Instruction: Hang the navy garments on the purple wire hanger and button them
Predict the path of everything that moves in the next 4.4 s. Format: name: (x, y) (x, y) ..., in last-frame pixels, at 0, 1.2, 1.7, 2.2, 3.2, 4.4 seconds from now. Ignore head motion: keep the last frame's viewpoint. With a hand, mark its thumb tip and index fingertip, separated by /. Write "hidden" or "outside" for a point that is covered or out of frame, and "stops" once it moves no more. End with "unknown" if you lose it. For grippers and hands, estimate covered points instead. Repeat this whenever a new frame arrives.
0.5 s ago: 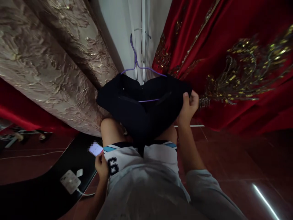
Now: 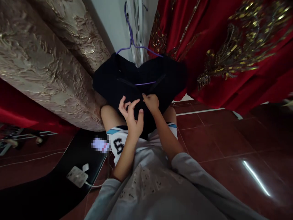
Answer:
navy garment: (140, 89) (135, 90) (138, 87) (149, 92) (145, 117) (137, 105)
left hand: (144, 110)/(140, 102) (150, 102)/(150, 97) (101, 53)/(104, 57) unknown
right hand: (143, 94)/(144, 102) (145, 52)/(140, 72) (141, 86)/(139, 95) (147, 99)/(146, 105) (138, 101)/(137, 100) (150, 83)/(157, 82)

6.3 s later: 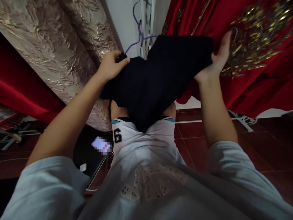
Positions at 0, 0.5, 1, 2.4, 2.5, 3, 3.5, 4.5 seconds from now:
navy garment: (151, 79) (132, 124) (140, 87) (146, 89) (146, 90) (148, 86) (148, 88) (148, 94)
purple wire hanger: (141, 42) (107, 67) (159, 48) (152, 50) stops
left hand: (129, 59)/(121, 65) (120, 54)/(123, 64) (117, 73)/(124, 80) (123, 103)/(116, 98) (126, 104)/(116, 99) (144, 110)/(140, 111) (143, 112)/(140, 111) (143, 64)/(140, 62)
right hand: (219, 36)/(186, 48) (144, 93)/(142, 72) (171, 78)/(182, 56) (148, 106)/(150, 104) (150, 110)/(151, 112) (146, 113)/(148, 120) (146, 113)/(148, 118) (152, 54)/(154, 66)

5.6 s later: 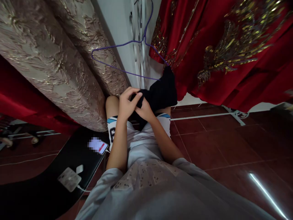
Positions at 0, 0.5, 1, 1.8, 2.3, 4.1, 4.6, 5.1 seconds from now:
navy garment: (156, 95) (139, 105) (137, 98) (138, 101) (135, 99) (143, 87) (148, 78) (117, 115)
purple wire hanger: (141, 48) (141, 48) (146, 47) (151, 47) (146, 52) (142, 43) (152, 17) (112, 93)
left hand: (140, 93)/(138, 93) (131, 111)/(126, 110) (108, 74)/(102, 76) (106, 77)/(107, 79) (108, 76)/(109, 77) (117, 60)/(108, 57) (126, 56)/(127, 53) (123, 102)/(122, 106)
right hand: (132, 104)/(134, 95) (139, 74)/(138, 71) (150, 77)/(154, 82) (151, 78)/(155, 84) (148, 78)/(150, 83) (184, 51)/(176, 64) (186, 55)/(183, 61) (149, 90)/(146, 82)

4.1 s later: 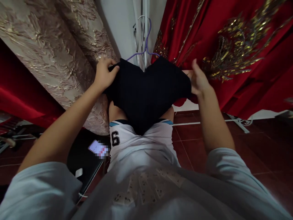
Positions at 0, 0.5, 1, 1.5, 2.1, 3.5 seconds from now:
navy garment: (146, 92) (151, 84) (122, 118) (143, 82) (146, 90) (144, 95)
purple wire hanger: (146, 54) (156, 36) (119, 98) (129, 38) (139, 54) (139, 54)
left hand: (123, 67)/(114, 65) (132, 65)/(133, 63) (127, 106)/(126, 109) (121, 78)/(121, 66) (138, 101)/(135, 105) (141, 86)/(139, 76)
right hand: (184, 61)/(177, 72) (185, 65)/(182, 70) (152, 95)/(149, 87) (186, 37)/(179, 49) (160, 99)/(161, 101) (144, 61)/(146, 73)

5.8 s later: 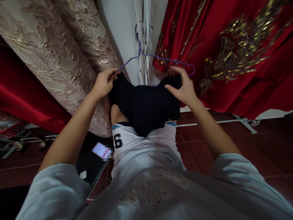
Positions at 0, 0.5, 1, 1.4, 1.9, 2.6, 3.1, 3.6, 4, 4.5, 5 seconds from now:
navy garment: (146, 107) (155, 93) (146, 93) (140, 101) (116, 127) (143, 98) (145, 97) (148, 91) (148, 91) (143, 91) (148, 97)
purple wire hanger: (143, 60) (139, 55) (140, 55) (114, 66) (123, 87) (145, 53) (149, 61) stops
left hand: (119, 76)/(119, 74) (116, 67)/(114, 68) (120, 67)/(111, 65) (117, 68)/(113, 65) (148, 83)/(149, 75) (121, 98)/(117, 93) (121, 106)/(117, 104) (146, 115)/(147, 116) (145, 115)/(147, 119) (148, 114)/(149, 109) (146, 64)/(143, 66)

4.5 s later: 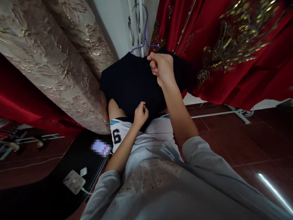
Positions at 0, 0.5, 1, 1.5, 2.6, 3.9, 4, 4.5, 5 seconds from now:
navy garment: (140, 86) (145, 91) (150, 93) (158, 101) (141, 104) (146, 87) (148, 84) (129, 126) (139, 82)
purple wire hanger: (145, 46) (145, 46) (145, 46) (145, 46) (148, 49) (143, 45) (141, 39) (121, 93) (119, 29)
left hand: (145, 109)/(147, 104) (141, 55)/(138, 58) unknown
right hand: (151, 45)/(149, 62) (145, 72)/(149, 79) (152, 95)/(151, 99) (143, 99)/(145, 101) (157, 81)/(156, 82) (184, 53)/(173, 62) (186, 51)/(174, 58) (146, 100)/(144, 94) (170, 34)/(168, 49)

